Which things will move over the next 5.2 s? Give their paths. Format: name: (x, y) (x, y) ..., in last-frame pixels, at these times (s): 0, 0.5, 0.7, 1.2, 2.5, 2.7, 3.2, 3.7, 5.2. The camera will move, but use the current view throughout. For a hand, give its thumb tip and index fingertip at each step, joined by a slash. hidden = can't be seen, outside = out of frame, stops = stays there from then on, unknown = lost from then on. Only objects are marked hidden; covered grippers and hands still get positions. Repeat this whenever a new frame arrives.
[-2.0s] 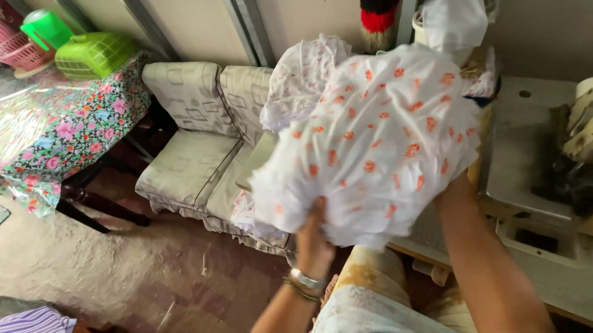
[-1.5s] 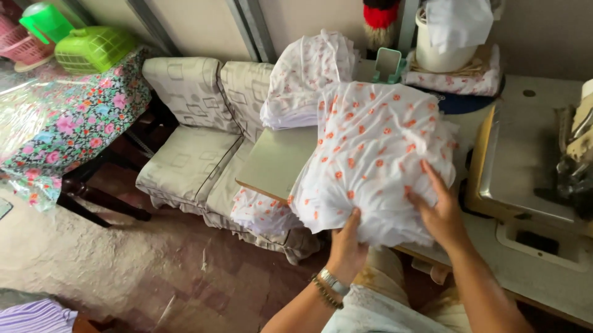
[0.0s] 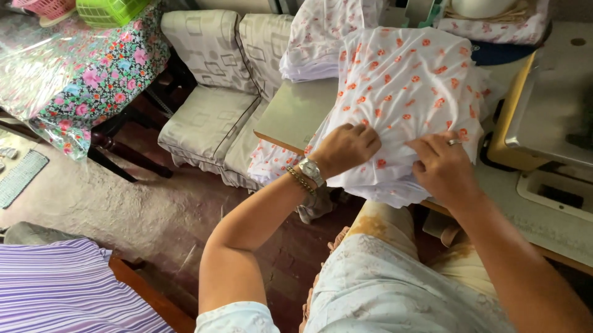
stack of white fabric with orange print: (403, 106) (403, 107) (401, 109) (402, 110) (401, 107) (399, 107) (394, 107) (384, 110) (408, 118)
stack of white fabric with small pink print: (320, 35) (320, 35) (320, 35) (320, 35) (299, 13) (255, 20) (182, 116) (196, 109) (234, 136)
left hand: (369, 138)/(368, 145) (367, 130)/(364, 136) (343, 166)/(349, 157) (318, 48)/(334, 58) (287, 9)/(282, 10) (244, 12)/(235, 22) (173, 113)/(164, 111) (190, 101)/(175, 98) (357, 126)/(345, 115)
right hand: (420, 160)/(409, 146) (417, 159)/(406, 142) (396, 186)/(385, 172) (396, 157)/(398, 150) (392, 200)/(387, 157) (391, 192)/(388, 158) (394, 195)/(393, 161) (394, 198)/(398, 165) (422, 194)/(441, 149)

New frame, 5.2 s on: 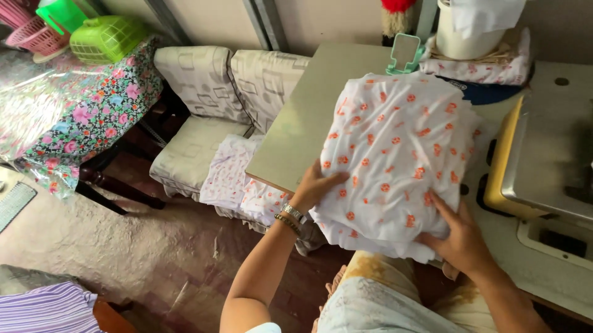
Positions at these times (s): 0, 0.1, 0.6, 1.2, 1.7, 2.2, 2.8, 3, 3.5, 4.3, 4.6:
stack of white fabric with orange print: (397, 162) (389, 165) (320, 131) (316, 116) (314, 125) (314, 132) (318, 123) stops
white fabric piece with orange print: hidden hidden hidden hidden hidden hidden (315, 117) (311, 116) (312, 111) (304, 110) (293, 114)
left hand: (346, 174)/(334, 159) (341, 181)/(331, 159) (281, 141)/(268, 136) (356, 165)/(346, 127) (344, 163)/(346, 153) (340, 172)/(343, 164) (311, 179)/(317, 172) (320, 186)/(324, 177) (310, 164)/(311, 163) (224, 109)/(244, 106) (185, 101)/(204, 102)
right hand: (417, 239)/(432, 193) (411, 241)/(422, 197) (341, 190)/(343, 151) (377, 189)/(373, 165) (396, 208)/(392, 194) (397, 205)/(394, 192) (374, 175)/(373, 170) (348, 170)/(347, 165) (316, 172)/(318, 147) (342, 152)/(338, 133) (337, 158)/(334, 148)

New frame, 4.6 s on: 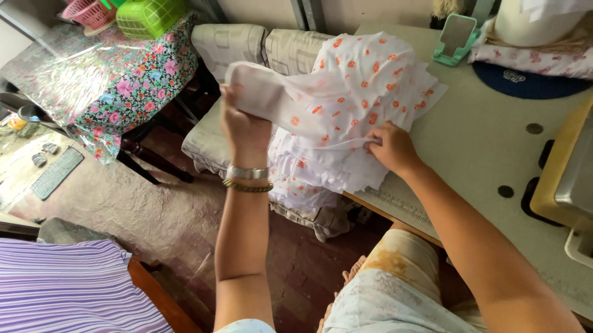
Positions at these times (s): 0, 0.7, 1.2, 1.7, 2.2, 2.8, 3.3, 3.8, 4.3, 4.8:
white fabric piece with orange print: (329, 97) (352, 21) (349, 97) (349, 94) (350, 88) (347, 88) (348, 88) (351, 82) stops
right hand: (369, 147)/(368, 136) (368, 157)/(368, 158) (369, 156)/(368, 155) (374, 154)/(370, 152) (380, 140)/(377, 136) (374, 137)/(374, 135) (373, 137)/(375, 132) (370, 127)/(367, 124) (368, 119)/(371, 116) (370, 119)/(372, 116)

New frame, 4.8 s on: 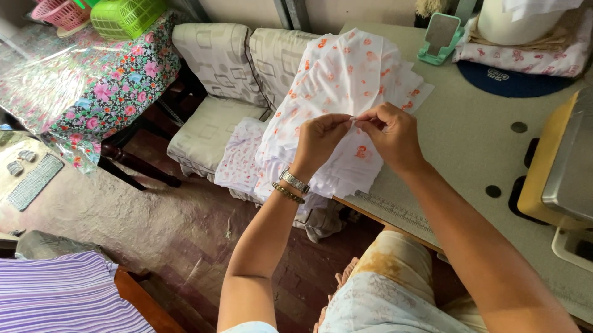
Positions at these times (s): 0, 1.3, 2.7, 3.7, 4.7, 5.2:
white fabric piece with orange print: (334, 85) (485, 162) outside (535, 245) (549, 242) (551, 245)
left hand: (349, 123)/(350, 119) outside outside outside outside outside
right hand: (358, 123)/(359, 120) (559, 192)/(549, 189) outside (551, 295)/(569, 279) outside outside

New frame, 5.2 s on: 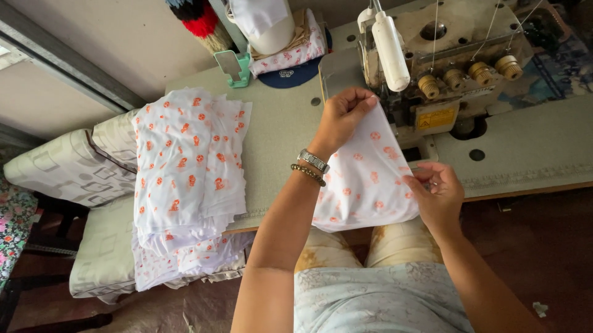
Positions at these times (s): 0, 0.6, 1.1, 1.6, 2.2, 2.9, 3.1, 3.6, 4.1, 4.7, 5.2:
white fabric piece with orange print: (366, 176) (364, 176) (361, 191) (356, 190) (355, 182) (357, 178) (359, 179) (355, 178) (347, 180) (347, 179) (345, 171)
left hand: (374, 99)/(374, 99) (375, 103)/(375, 102) (376, 120)/(374, 122) (364, 132)/(370, 137) (389, 152)/(387, 131) (392, 144)/(393, 122) (383, 144)/(387, 122) (296, 194)/(290, 197) (340, 236)/(328, 218) (335, 232)/(344, 222) (327, 197)/(327, 198)
right hand: (402, 179)/(419, 165) (402, 184)/(412, 177) (391, 210)/(396, 204) (391, 212)/(394, 209) (399, 214)/(402, 211) (403, 203)/(406, 200) (403, 205)/(404, 198) (386, 232)/(381, 225) (373, 236)/(363, 230) (371, 240)/(371, 223) (327, 208)/(333, 192)

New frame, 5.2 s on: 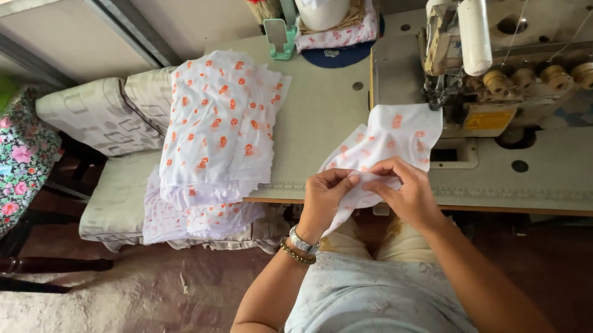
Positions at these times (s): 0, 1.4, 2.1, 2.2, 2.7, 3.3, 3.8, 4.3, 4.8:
white fabric piece with orange print: (385, 153) (385, 145) (379, 167) (379, 171) (384, 177) (384, 177) (388, 177) (400, 160) (401, 159)
left hand: (361, 176)/(360, 177) (349, 181)/(351, 176) (369, 233)/(379, 229) (395, 255)/(399, 251) (414, 269)/(404, 271) (415, 272)/(413, 272) (399, 267)/(399, 265) (404, 149)/(405, 149) (405, 131)/(406, 130)
right hand: (359, 187)/(369, 172) (358, 172)/(358, 175) (434, 159)/(454, 148) (439, 160)/(460, 145) (427, 189)/(436, 186) (428, 207)/(431, 208) (440, 207)/(429, 206) (427, 210)/(428, 205) (425, 212)/(426, 206)

